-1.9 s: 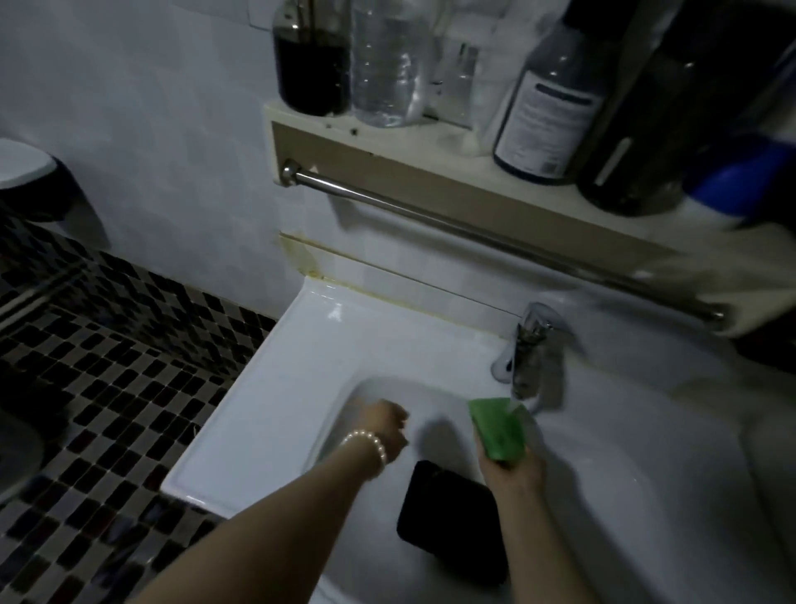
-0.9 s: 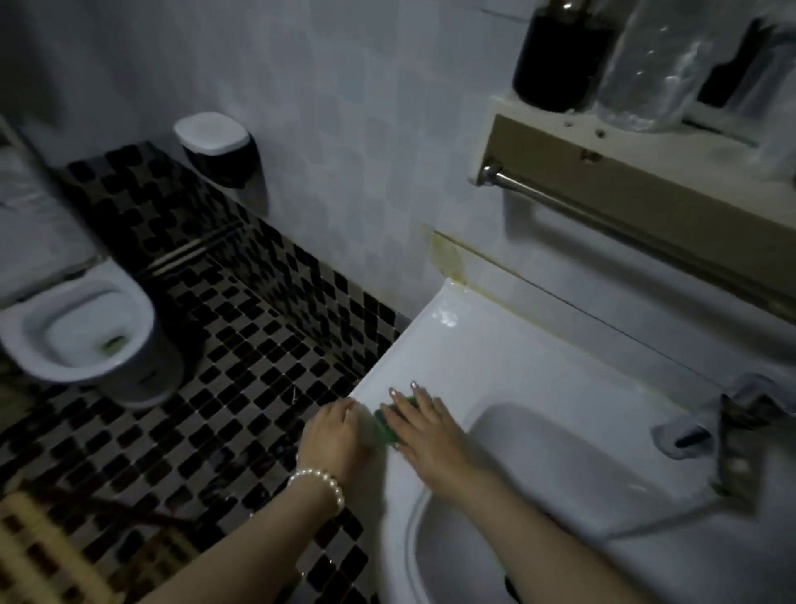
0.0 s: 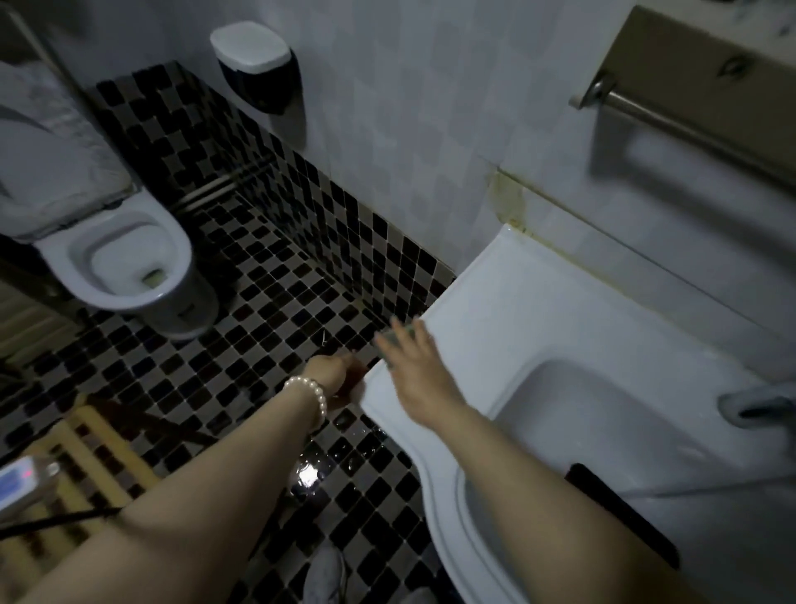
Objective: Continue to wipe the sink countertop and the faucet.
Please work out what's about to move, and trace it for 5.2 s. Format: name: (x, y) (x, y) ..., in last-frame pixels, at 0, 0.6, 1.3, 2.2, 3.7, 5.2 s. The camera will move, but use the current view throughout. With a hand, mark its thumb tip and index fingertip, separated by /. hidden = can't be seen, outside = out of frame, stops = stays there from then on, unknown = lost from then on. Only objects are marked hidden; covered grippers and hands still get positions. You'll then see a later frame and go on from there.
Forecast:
green sponge: (396, 355) (541, 398) (717, 451) (683, 429) outside (720, 485)
left hand: (356, 354)/(359, 371) (457, 398)/(468, 403) (559, 443)/(560, 417) (537, 401)/(566, 348) (503, 410)/(544, 353) (532, 374)/(555, 338)
right hand: (398, 357)/(377, 320) (442, 451)/(431, 408) (712, 485)/(743, 456) (687, 438)/(684, 422) outside (765, 494)/(736, 459)

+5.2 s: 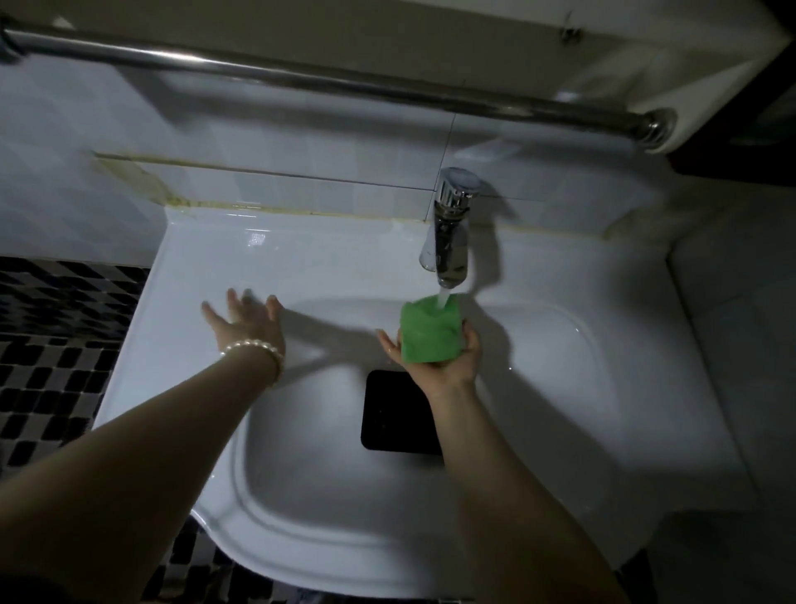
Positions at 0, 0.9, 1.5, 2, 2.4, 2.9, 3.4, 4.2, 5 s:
green sponge: (430, 330) (500, 398) (449, 335) (470, 331) (416, 370) (484, 386) (449, 370) (394, 343) (499, 322)
black rectangular tray: (405, 412) (431, 409) (468, 372) (435, 374) (439, 362) (462, 373) (433, 374) (417, 357) (429, 344)
left hand: (268, 339)/(272, 292) (381, 403)/(380, 406) (413, 412)/(421, 357) (395, 402)/(398, 356) (399, 398)/(393, 357) (425, 410)/(433, 379) (409, 375)/(409, 381) (414, 366)/(424, 361) (409, 328)/(428, 331)
right hand: (457, 315)/(428, 304) (511, 376)/(492, 377) (436, 341)/(455, 309) (457, 346)/(458, 317) (412, 385)/(418, 371) (466, 339)/(454, 346) (470, 324)/(442, 345) (393, 364)/(380, 333) (463, 337)/(482, 314)

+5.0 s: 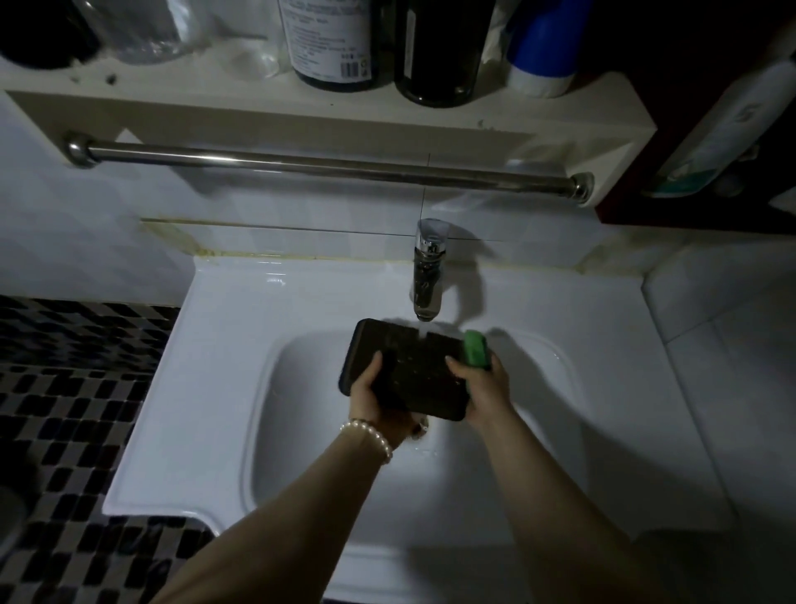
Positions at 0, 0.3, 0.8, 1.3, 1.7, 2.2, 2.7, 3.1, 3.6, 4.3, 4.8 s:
green sponge: (475, 350) (461, 329) (490, 347) (390, 337) (330, 353) (436, 465) (386, 390) (435, 405) (369, 418) (456, 373) (458, 369)
black rectangular tray: (408, 370) (419, 386) (384, 395) (305, 339) (285, 339) (342, 380) (304, 397) (302, 406) (300, 408) (401, 397) (415, 420)
left hand: (391, 356)/(412, 359) (380, 351)/(395, 377) (368, 362)/(362, 374) (299, 361)/(293, 357) (275, 368)/(271, 353) (335, 392)/(327, 389) (303, 404)/(296, 397) (301, 411)/(294, 410) (299, 414)/(294, 409) (386, 348)/(391, 353) (428, 353)/(414, 360)
right hand: (443, 363)/(461, 343) (441, 342)/(445, 327) (475, 341)/(476, 354) (364, 334)/(383, 330) (314, 356)/(309, 354) (439, 461)/(447, 451) (409, 392)/(407, 377) (450, 403)/(444, 395) (375, 411)/(377, 415) (468, 337)/(428, 353) (458, 347)/(437, 353)

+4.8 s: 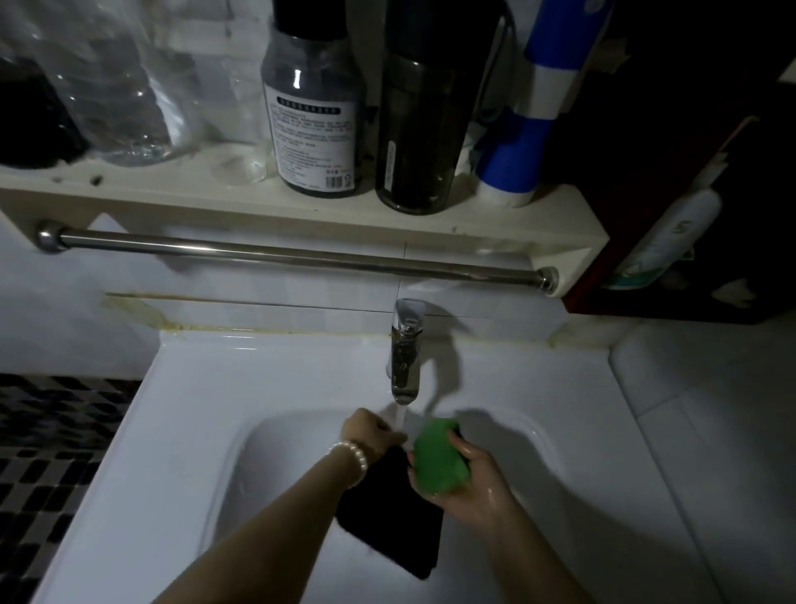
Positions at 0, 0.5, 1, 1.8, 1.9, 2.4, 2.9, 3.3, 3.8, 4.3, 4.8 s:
green sponge: (438, 456) (392, 421) (403, 418) (526, 481) (532, 486) (419, 457) (389, 418) (396, 428) (408, 441) (451, 488) (445, 483)
black rectangular tray: (393, 513) (345, 554) (364, 556) (437, 462) (441, 460) (332, 483) (325, 528) (334, 528) (334, 489) (331, 502) outside
left hand: (406, 435)/(391, 443) (312, 474)/(317, 502) (333, 467)/(338, 496) (424, 417)/(421, 418) (424, 415)/(418, 409) (330, 429)/(329, 430) (346, 459)/(332, 462) (363, 465)/(347, 467) (378, 432)/(380, 341) (392, 425)/(413, 339) (402, 504)/(390, 476)
right hand: (437, 431)/(415, 437) (384, 400)/(371, 400) (396, 413)/(409, 419) (549, 440)/(516, 435) (556, 452)/(523, 443) (433, 421)/(403, 431) (389, 388)/(380, 397) (394, 401)/(377, 399) (401, 402)/(406, 428) (452, 462)/(465, 471) (483, 445)/(443, 452)

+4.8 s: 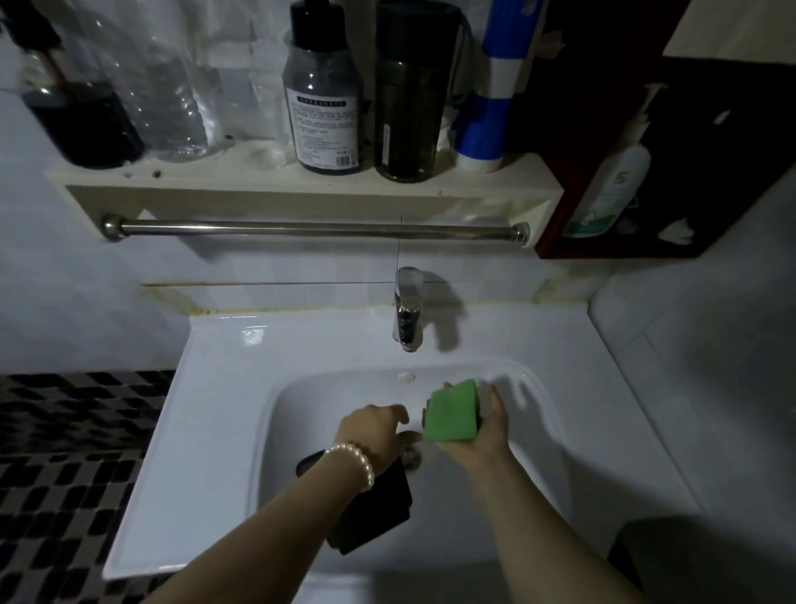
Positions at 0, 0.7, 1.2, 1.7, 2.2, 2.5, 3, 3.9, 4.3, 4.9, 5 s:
green sponge: (451, 412) (426, 407) (461, 422) (497, 399) (503, 420) (499, 422) (471, 408) (486, 419) (532, 401) (525, 409) (537, 398)
black rectangular tray: (364, 501) (365, 487) (368, 461) (361, 468) (360, 471) (363, 475) (366, 475) (349, 463) stops
left hand: (417, 430)/(404, 413) (415, 407)/(409, 400) (391, 385)/(358, 418) (345, 432)/(327, 449) (345, 455)/(333, 455) (341, 461)/(330, 459) (353, 416)/(344, 409) (435, 387)/(457, 404) (489, 379)/(523, 397) (502, 382)/(510, 392) (495, 380)/(499, 389)
right hand: (481, 379)/(448, 388) (415, 391)/(417, 384) (443, 348)/(459, 395) (480, 376)/(468, 394) (483, 401)/(503, 427) (477, 402)/(496, 429) (449, 384)/(469, 413) (468, 383)/(464, 424) (510, 376)/(501, 397) (516, 371)/(500, 393) (526, 383)/(520, 385)

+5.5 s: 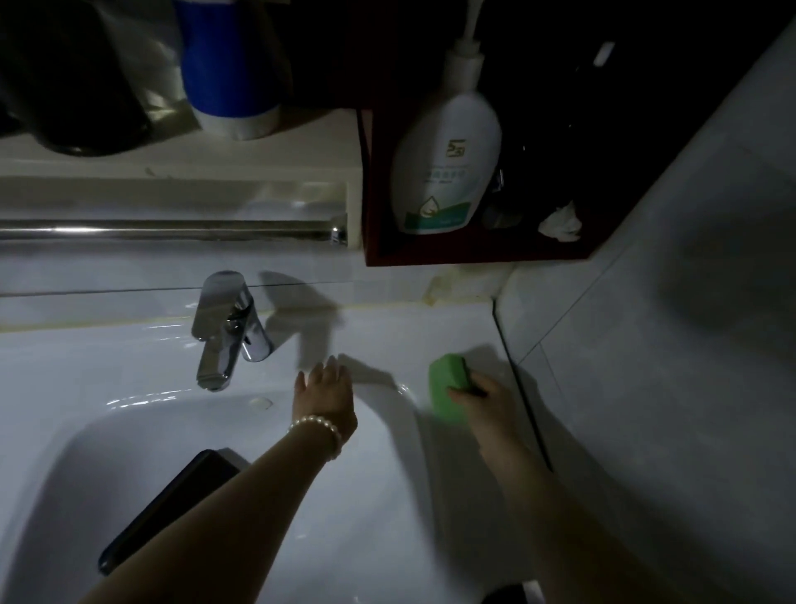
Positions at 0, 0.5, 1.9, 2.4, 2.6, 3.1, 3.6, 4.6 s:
green sponge: (450, 385) (469, 310) (451, 318) (366, 335) (304, 378) (459, 330) (312, 332) (336, 376)
left hand: (338, 399)/(341, 353) (335, 414)/(342, 356) (339, 412)/(341, 367) (304, 432)/(304, 383) (262, 435)/(261, 388) (281, 417)/(279, 364) (285, 432)/(278, 363) (289, 448)/(272, 382)
right hand: (448, 392)/(453, 375) (478, 337)/(480, 325) (459, 325)/(468, 319) (364, 344)/(362, 331) (312, 387)/(299, 369) (455, 347)/(465, 329) (312, 342)/(314, 316) (356, 375)/(340, 365)

